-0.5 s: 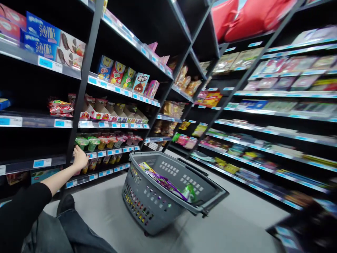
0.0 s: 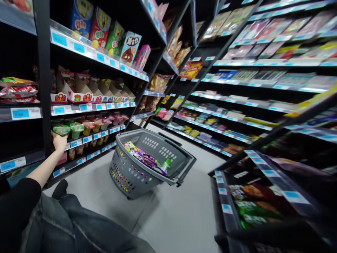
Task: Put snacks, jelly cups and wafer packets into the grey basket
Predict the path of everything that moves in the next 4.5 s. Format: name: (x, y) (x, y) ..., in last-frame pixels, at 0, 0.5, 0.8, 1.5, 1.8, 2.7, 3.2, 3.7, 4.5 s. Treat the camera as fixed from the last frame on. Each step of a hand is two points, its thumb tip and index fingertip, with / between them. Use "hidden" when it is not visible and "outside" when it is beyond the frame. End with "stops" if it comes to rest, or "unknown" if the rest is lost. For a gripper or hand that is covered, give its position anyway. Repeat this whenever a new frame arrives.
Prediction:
green jelly cup: (62, 131) (76, 156) (84, 166) (84, 171) (85, 170) (86, 175) (86, 174) (86, 175) (89, 171)
left hand: (66, 133)/(57, 129) (77, 159)/(66, 149) (86, 172)/(75, 159) (86, 174)/(82, 163) (88, 176)/(85, 168) unknown

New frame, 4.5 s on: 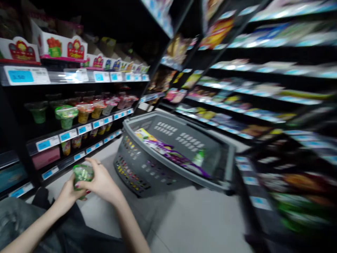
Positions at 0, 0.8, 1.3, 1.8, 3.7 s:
green jelly cup: (83, 174) (142, 132) (142, 134) stops
green jelly cup: (66, 116) (66, 116) (66, 116) (63, 116) (77, 171)
left hand: (91, 188)/(86, 175) (87, 198)/(95, 189) (91, 202)/(91, 191) (89, 199)/(91, 189) (70, 169)/(83, 183)
right hand: (77, 184)/(86, 158) (137, 126)/(148, 129) (94, 114)/(98, 109) (64, 124)/(66, 106) (77, 175)/(76, 152)

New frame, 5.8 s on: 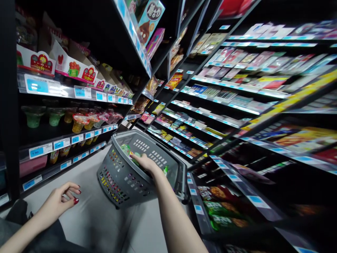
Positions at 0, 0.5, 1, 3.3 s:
orange jelly cup: (79, 123) (79, 123) (75, 122) (74, 188)
right hand: (131, 154)/(141, 156) (94, 127)/(97, 124) (69, 117)/(82, 113) (82, 171)/(74, 176)

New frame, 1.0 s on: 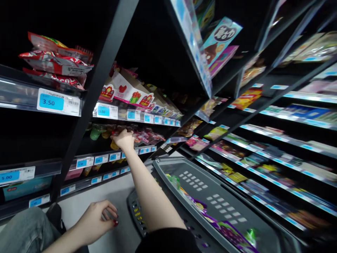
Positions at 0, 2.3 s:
orange jelly cup: (116, 139) (116, 216)
left hand: (114, 223)/(118, 214) (126, 233)/(120, 216)
right hand: (112, 135)/(124, 131) (132, 201)/(119, 202)

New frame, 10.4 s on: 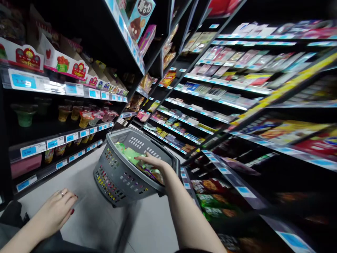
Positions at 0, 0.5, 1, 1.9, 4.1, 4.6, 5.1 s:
grey shopping basket: (134, 170) (134, 170) (133, 172) (130, 174) (147, 175) (143, 173) (143, 173)
orange jelly cup: (64, 112) (64, 112) (64, 112) (64, 112) hidden (72, 191) (69, 200)

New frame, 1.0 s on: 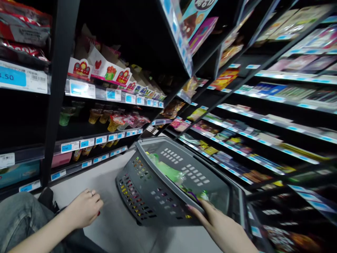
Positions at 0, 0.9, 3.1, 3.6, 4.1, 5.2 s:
grey shopping basket: (184, 192) (177, 194) (189, 200) (182, 195) stops
orange jelly cup: (95, 116) (95, 116) hidden (103, 195) (98, 202) (98, 206)

